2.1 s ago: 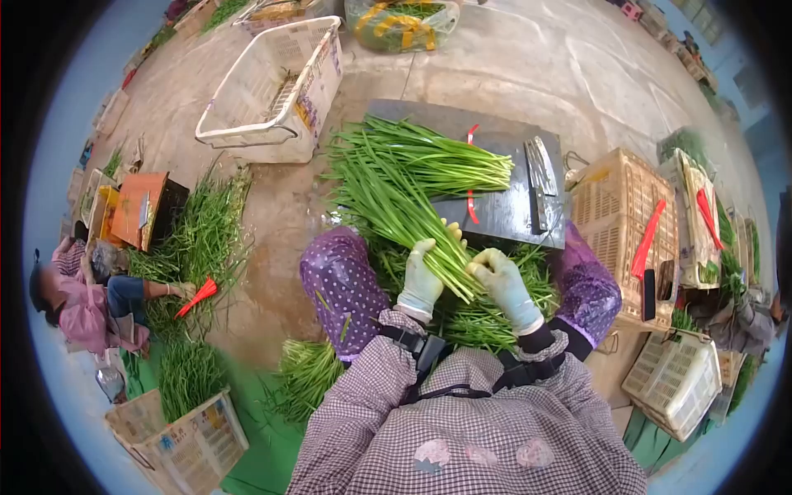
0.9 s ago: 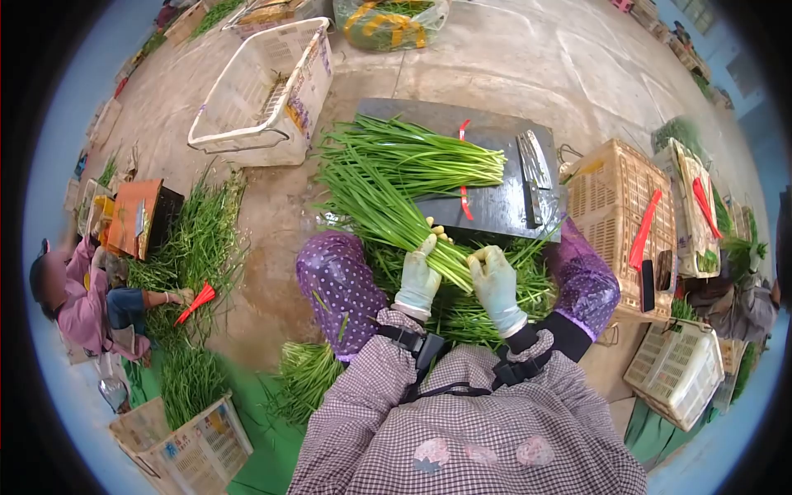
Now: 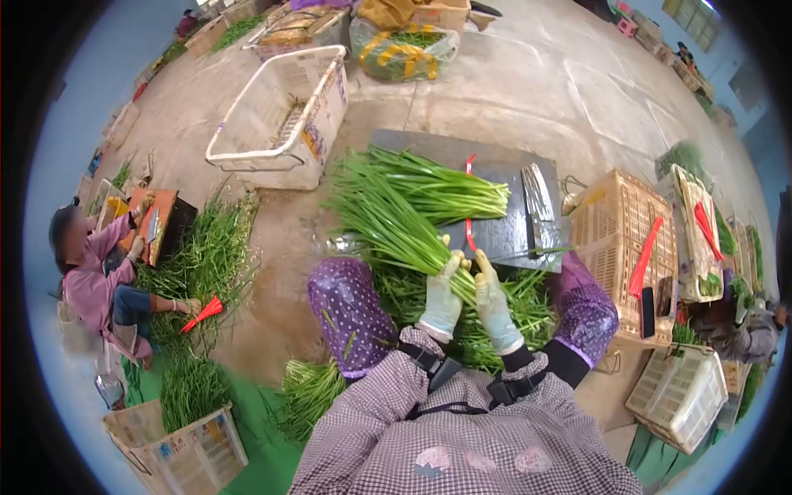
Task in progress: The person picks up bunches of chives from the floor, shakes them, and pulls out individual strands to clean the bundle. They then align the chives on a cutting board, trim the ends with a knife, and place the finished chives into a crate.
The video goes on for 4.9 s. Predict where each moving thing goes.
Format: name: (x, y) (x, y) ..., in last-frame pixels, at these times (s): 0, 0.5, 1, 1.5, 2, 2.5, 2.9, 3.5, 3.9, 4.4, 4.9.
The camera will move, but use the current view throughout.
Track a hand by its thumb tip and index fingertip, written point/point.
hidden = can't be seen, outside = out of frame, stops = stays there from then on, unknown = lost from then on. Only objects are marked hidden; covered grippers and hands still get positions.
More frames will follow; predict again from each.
bunch of green chives: (400, 230) (399, 230) (420, 185) (430, 191) (412, 181) hidden hidden hidden hidden hidden hidden
bunch of green chives: hidden hidden hidden hidden hidden (316, 399) (293, 412) (297, 407) (285, 419) (275, 426) (259, 391)
left hand: (454, 259)/(448, 241) (423, 223)/(424, 209) (351, 171)/(348, 171) (472, 202)/(472, 171) (461, 190)/(453, 157) (287, 418)/(288, 422) (334, 400)/(346, 379) (313, 408)/(327, 388) (305, 411)/(313, 396) (306, 424)/(308, 418) (307, 406)/(304, 399)
right hand: (477, 277)/(483, 254) (484, 261)/(470, 225) (501, 192)/(485, 170) (503, 237)/(503, 212) (463, 299)/(461, 270) (378, 294)/(356, 285) (293, 395)/(273, 374) (330, 402)/(322, 385) (326, 409)/(317, 398) (272, 410)/(269, 397) (302, 435)/(304, 428)

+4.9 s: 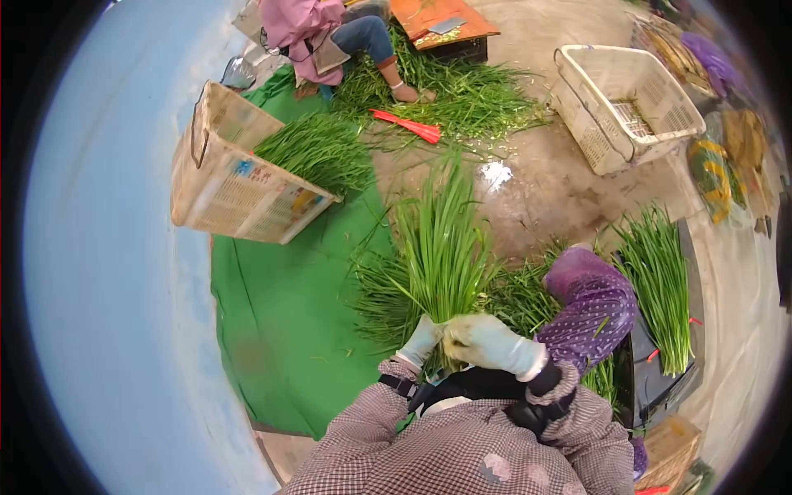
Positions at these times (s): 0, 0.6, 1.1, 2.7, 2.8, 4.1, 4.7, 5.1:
bunch of green chives: (443, 262) (424, 226) (607, 150) (712, 456) (712, 459) (700, 462) (692, 444) (702, 429)
left hand: (451, 316)/(453, 306) (447, 304)/(465, 278) (589, 308)/(603, 277) (699, 450)/(704, 440) (692, 457)/(702, 444) (668, 460)/(681, 446) (665, 461)/(674, 449) (671, 448)/(678, 434)
right hand: (447, 351)/(455, 346) (529, 279)/(535, 267) (668, 295)/(718, 247) (693, 466)/(696, 451) (697, 466)/(701, 453) unknown

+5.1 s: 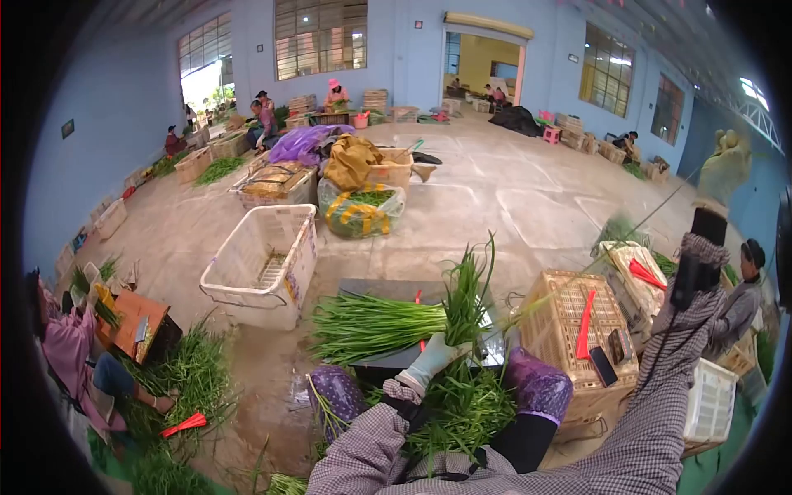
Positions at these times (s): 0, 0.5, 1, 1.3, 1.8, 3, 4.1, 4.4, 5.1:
bunch of green chives: (463, 312) (452, 310) (399, 323) (391, 322) (370, 326) (401, 340) (346, 361) (337, 381) (314, 406)
left hand: (473, 345)/(468, 335) (464, 338)/(459, 331) (419, 340)/(424, 326) (409, 340)/(417, 330) (389, 336)/(396, 326) (423, 345)/(426, 334) (281, 352)/(280, 341) (248, 385)/(249, 377) (239, 394)/(244, 408)
right hand: (738, 132)/(737, 115) (480, 339)/(474, 309) (518, 320)/(516, 315) (593, 252)/(589, 259) (534, 376)/(531, 368) (407, 351)/(400, 311) (378, 394)/(390, 350) (425, 356)/(412, 363) (398, 396)/(392, 383)

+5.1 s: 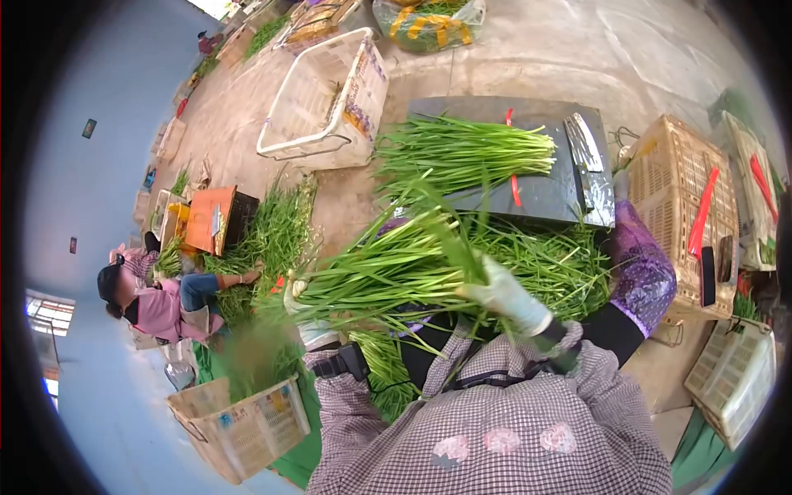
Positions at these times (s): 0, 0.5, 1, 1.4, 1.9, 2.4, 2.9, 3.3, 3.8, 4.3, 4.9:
bunch of green chives: (374, 272) (377, 281) (374, 294) (376, 300) (377, 308) (375, 310) (359, 304) (375, 309) (378, 310) (384, 312) (386, 311)
single long chive stalk: hidden (382, 224) (385, 239) (401, 253) (409, 268) (414, 273) (405, 225) (397, 249) (392, 254) (454, 125) hidden
left hand: (287, 276)/(291, 293) (287, 276)/(289, 273) (277, 281)/(275, 272) (276, 281)/(273, 275) (285, 291)/(282, 280) (282, 289)/(280, 277) (274, 290)/(273, 267) (287, 286)/(288, 266) (291, 288)/(292, 268) (294, 289)/(296, 271) (300, 288)/(302, 271)
right hand: (465, 278)/(462, 253) (506, 298)/(514, 272) (480, 269)/(473, 273) (447, 278)/(438, 262) (443, 267)/(439, 258) (454, 279)/(452, 271) (437, 252)/(433, 263) (493, 268)/(490, 260) (462, 232)/(457, 226) (522, 135)/(521, 131) (448, 280)/(444, 274)

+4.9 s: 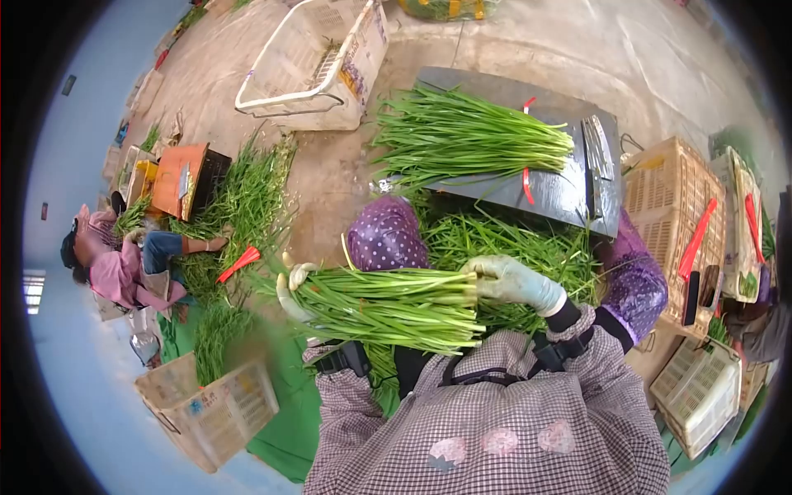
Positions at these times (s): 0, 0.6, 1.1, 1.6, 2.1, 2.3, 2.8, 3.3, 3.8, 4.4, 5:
bunch of green chives: (381, 306) (386, 299) (378, 295) (382, 294) (382, 300) (380, 301) (381, 292) (379, 291) (383, 287) (377, 292) (385, 288)
left hand: (283, 276)/(285, 255) (281, 282)/(284, 261) (281, 292)/(282, 275) (285, 286)/(289, 269) (285, 282)/(287, 265) (285, 284)/(286, 268) (284, 283)/(285, 273) (293, 278)/(299, 286) (290, 286)/(302, 285) (291, 289)/(296, 283) (302, 288)/(315, 278)
right hand: (468, 285)/(459, 275) (467, 295)/(460, 277) (547, 260)/(547, 263) (464, 266)/(456, 267) (475, 280)/(479, 274) (501, 260)/(505, 255) (498, 254)/(491, 252) (453, 301)/(452, 269) (540, 259)/(532, 261) (448, 290)/(455, 276) (521, 294)/(514, 290)

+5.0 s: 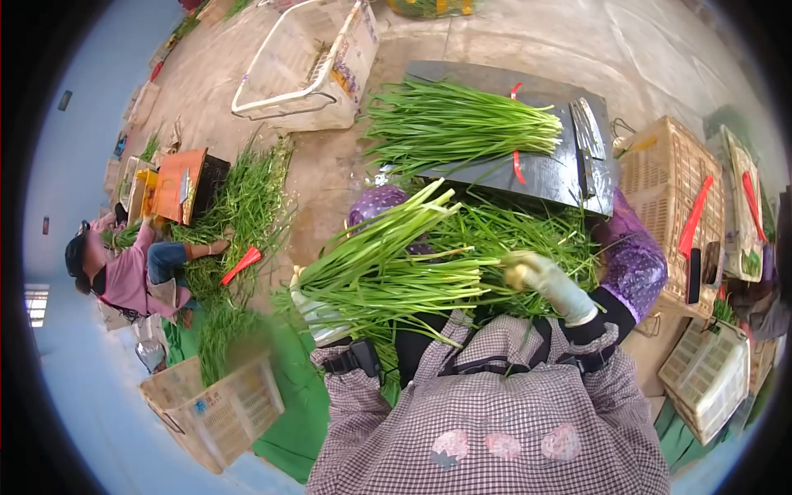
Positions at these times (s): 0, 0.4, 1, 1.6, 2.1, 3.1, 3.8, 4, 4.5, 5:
left hand: (300, 278)/(313, 267) (284, 281)/(298, 272) (285, 280)/(298, 274) (284, 280)/(300, 270) (280, 278)/(282, 267) (292, 276)/(295, 268) (293, 279)/(303, 268) (300, 272)/(315, 267) stops
right hand: (514, 269)/(507, 267) (514, 248)/(506, 261) (465, 271)/(452, 256) (487, 254)/(470, 248) (461, 268)/(455, 258) (496, 250)/(485, 244) (555, 226)/(549, 225) (553, 280)/(571, 277) (466, 198)/(473, 192) (440, 228)/(435, 220)

